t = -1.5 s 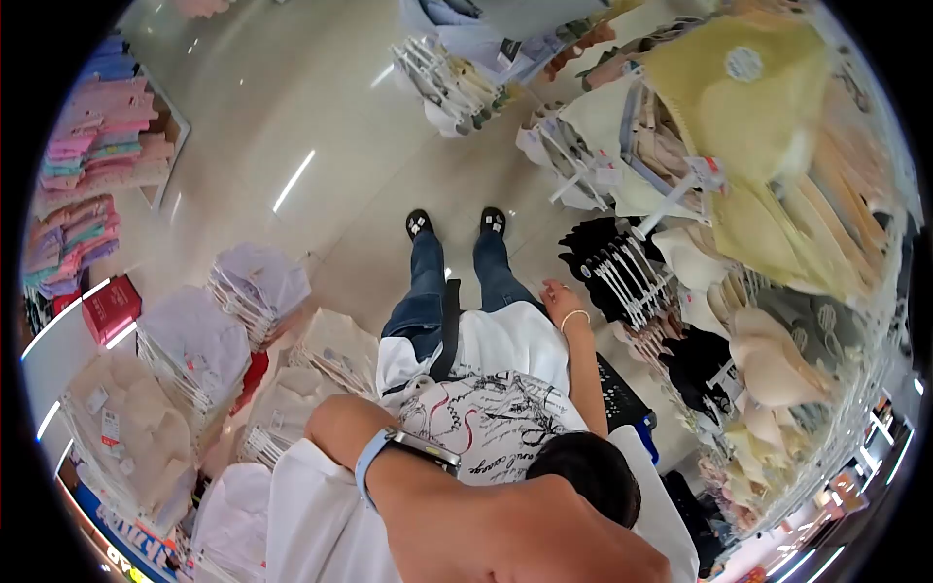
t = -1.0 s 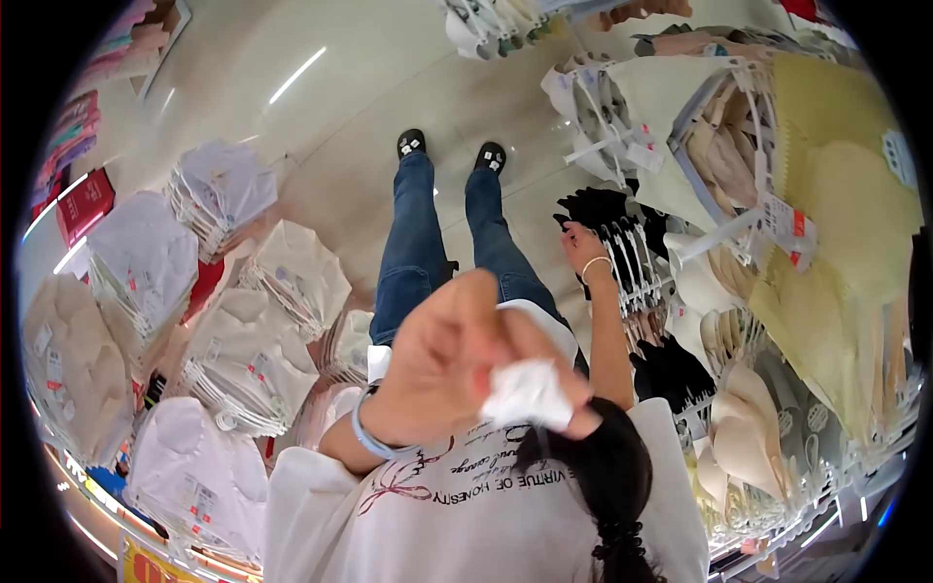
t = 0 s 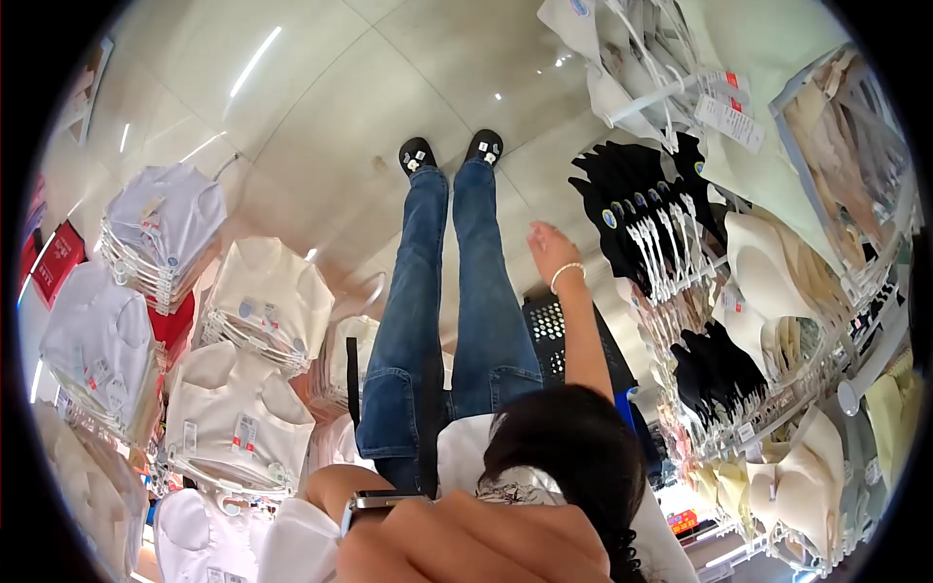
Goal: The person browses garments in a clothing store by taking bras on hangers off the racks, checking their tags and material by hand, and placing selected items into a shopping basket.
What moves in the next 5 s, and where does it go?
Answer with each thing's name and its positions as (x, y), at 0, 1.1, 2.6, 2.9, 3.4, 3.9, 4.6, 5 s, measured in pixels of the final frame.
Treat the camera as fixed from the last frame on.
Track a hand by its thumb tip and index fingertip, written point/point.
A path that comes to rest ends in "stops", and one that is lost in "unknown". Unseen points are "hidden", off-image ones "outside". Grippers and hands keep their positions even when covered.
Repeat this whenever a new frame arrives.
white bra on hanger: (601, 70) (601, 70) (601, 70) (601, 70) (601, 70) (601, 70) (614, 55) (601, 157)
left hand: outside (453, 309)/(448, 307) (410, 475)/(408, 468) (424, 484)/(434, 475) (398, 471)/(411, 455) (400, 430)/(395, 405) (684, 115)/(681, 113) (609, 226)/(609, 206)
right hand: (535, 238)/(538, 227) (672, 71)/(666, 74) (675, 175)/(691, 157) (639, 276)/(655, 257) (602, 320)/(622, 302) (619, 205)/(632, 188) (669, 125)/(669, 120) (619, 230)/(622, 224)

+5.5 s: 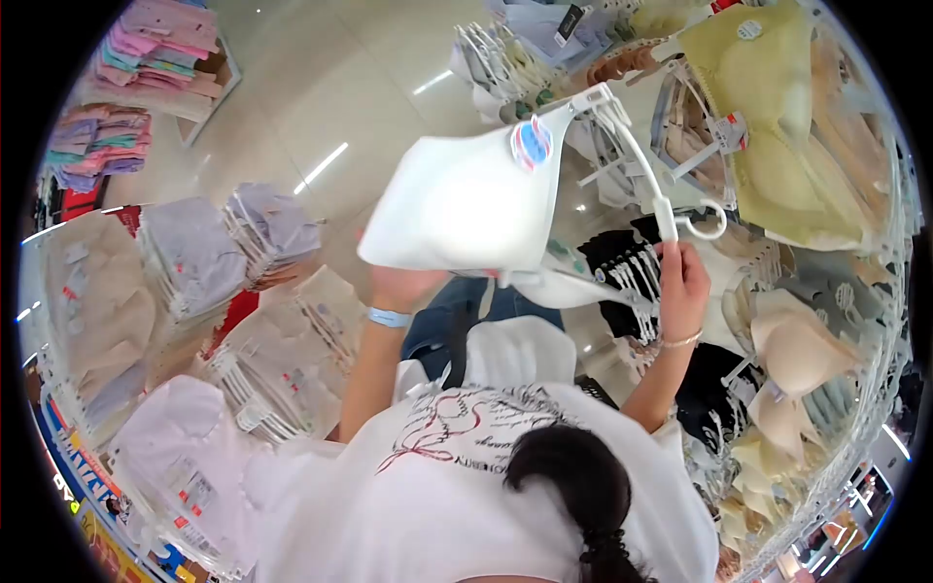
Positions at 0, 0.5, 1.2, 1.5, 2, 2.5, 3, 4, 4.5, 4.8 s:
white bra on hanger: (493, 216) (573, 206) (548, 154) (519, 151) (492, 211) (548, 287) (591, 337) (581, 293) (479, 506) (521, 451)
left hand: (375, 232)/(421, 206) (575, 228)/(568, 184) (556, 147)/(558, 132) (414, 129)/(463, 152) (486, 171)/(500, 170) (485, 149)/(514, 99) (469, 405)/(573, 320) (452, 234)/(483, 224) (525, 161)/(549, 185) (542, 284)/(595, 242)
right hand: (672, 246)/(662, 254) (610, 256)/(612, 222) (558, 188)/(561, 167) (599, 207)/(568, 195) (452, 260)/(506, 255) (517, 322)/(579, 312) (583, 397)/(599, 340) (620, 363)/(623, 368) (646, 574)/(689, 522) (725, 486)/(703, 470)

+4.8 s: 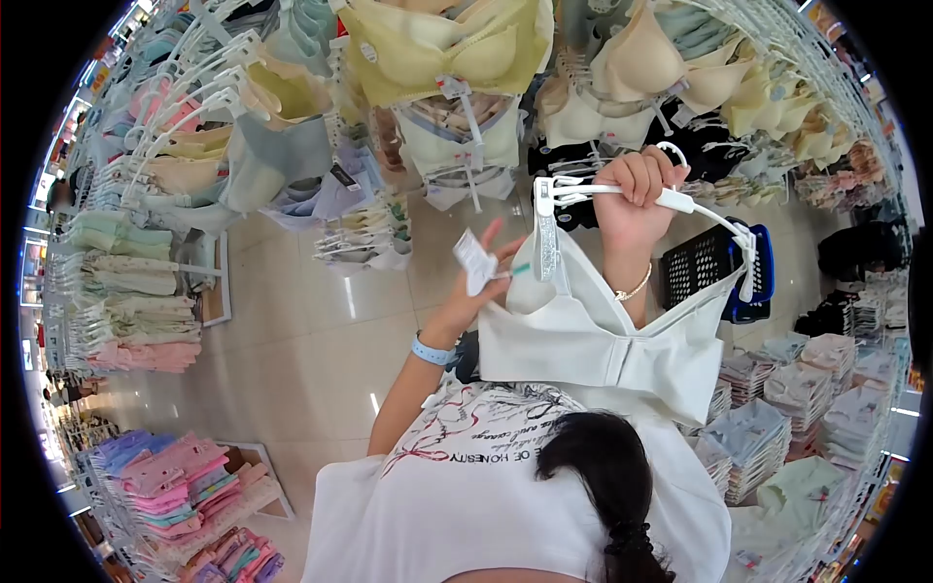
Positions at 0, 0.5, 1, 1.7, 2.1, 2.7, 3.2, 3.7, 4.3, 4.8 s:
white bra on hanger: (605, 328) (604, 335) (573, 336) (574, 336) (576, 338) (547, 315) (494, 292) (419, 249) (422, 227) (425, 234)
left hand: (508, 275)/(498, 227) (431, 258)/(472, 238) (402, 305)/(456, 195) (360, 272)/(434, 202) (446, 251)/(431, 200) (471, 263)/(465, 204) (484, 267)/(485, 211) (462, 269)/(477, 228) (473, 314)/(468, 209) (480, 308)/(470, 208)
right hand: (701, 166)/(676, 186) (725, 193)/(685, 220) (577, 276)/(556, 282) (552, 213)/(518, 239) (589, 212)/(570, 248) (525, 279)/(533, 247) (524, 266)/(524, 253) (502, 344)/(509, 305) (506, 359)/(535, 290) (523, 373)/(541, 294)

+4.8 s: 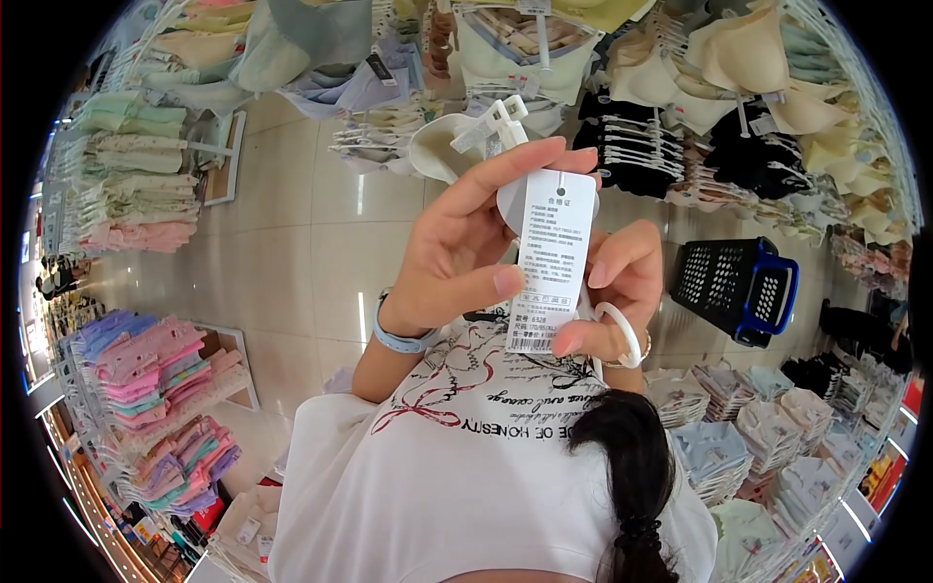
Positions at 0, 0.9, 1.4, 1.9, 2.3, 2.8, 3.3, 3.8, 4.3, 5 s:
white bra on hanger: (474, 152) (556, 235) (586, 221) (509, 142) (469, 158) (672, 248) (589, 183) (634, 229) (624, 216) (470, 231)
left hand: (528, 277)/(543, 135) (494, 211)/(538, 158) (524, 254)/(529, 191) (417, 188)/(424, 168) (369, 182)/(377, 151) (613, 344)/(656, 332) (643, 316)/(658, 311) (508, 222)/(516, 117) (568, 195)/(569, 193) (370, 218)/(383, 202)
right hand: (548, 363)/(599, 273) (755, 91)/(764, 97) (748, 74)/(747, 78) (805, 145)/(723, 26) (693, 127)/(619, 74) (718, 36)/(688, 30) (707, 34)/(695, 36) (712, 29)/(703, 38) (659, 36)/(664, 52) (463, 1)/(463, 22)

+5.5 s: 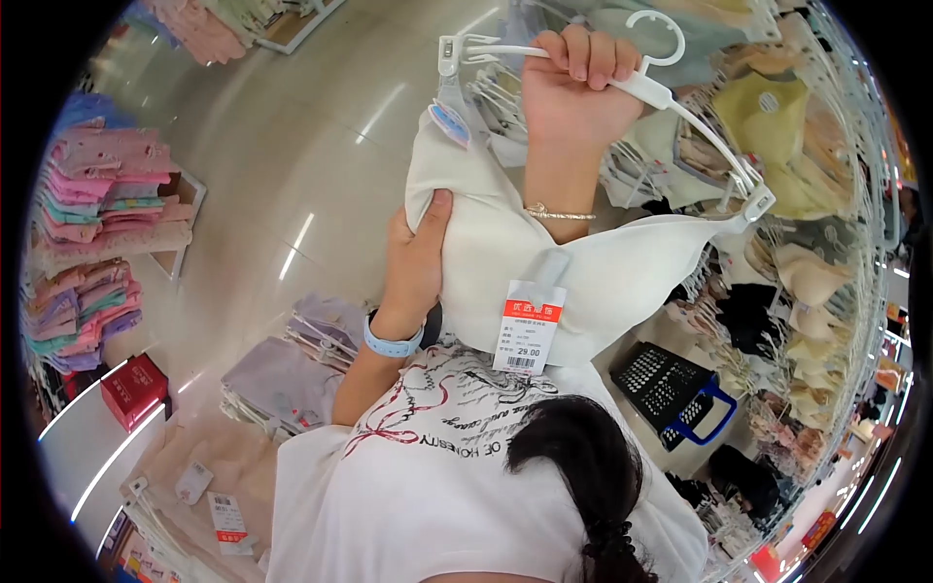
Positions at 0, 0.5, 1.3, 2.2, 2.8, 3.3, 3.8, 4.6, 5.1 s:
white bra on hanger: (547, 262) (472, 87) (377, 31) (304, 34) (295, 135) (291, 272) (479, 204) (506, 130) (497, 131)
left hand: (443, 187)/(464, 184) (375, 64)/(362, 46) outside outside (206, 111)/(228, 104) (282, 88)/(304, 172) (474, 136)/(489, 140) (498, 113)/(494, 114) (498, 106)/(498, 100)
right hand: (638, 52)/(623, 79) outside outside (241, 61)/(287, 32) (219, 142)/(262, 123) (213, 310)/(260, 226) (425, 218)/(453, 212) (467, 218)/(466, 217) (458, 201)/(457, 201)

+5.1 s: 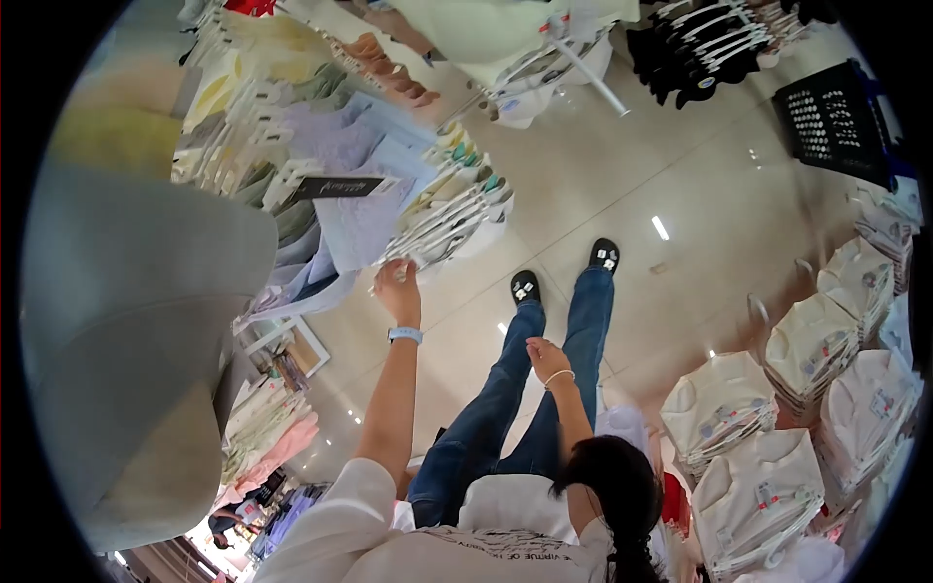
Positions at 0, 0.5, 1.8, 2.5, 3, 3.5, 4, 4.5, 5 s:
cream bra on hanger: hidden hidden hidden (451, 206) (515, 180) (674, 339) hidden hidden hidden
left hand: (411, 266)/(402, 263) (508, 282)/(499, 276) (455, 243)/(450, 236) (444, 200)/(436, 194) (556, 201)/(550, 198) (675, 386)/(641, 381) unknown
right hand: (531, 346)/(531, 341) (634, 338)/(631, 333) (419, 219)/(414, 203) (430, 180)/(432, 179) (573, 195)/(574, 191) (757, 318)/(755, 309) unknown

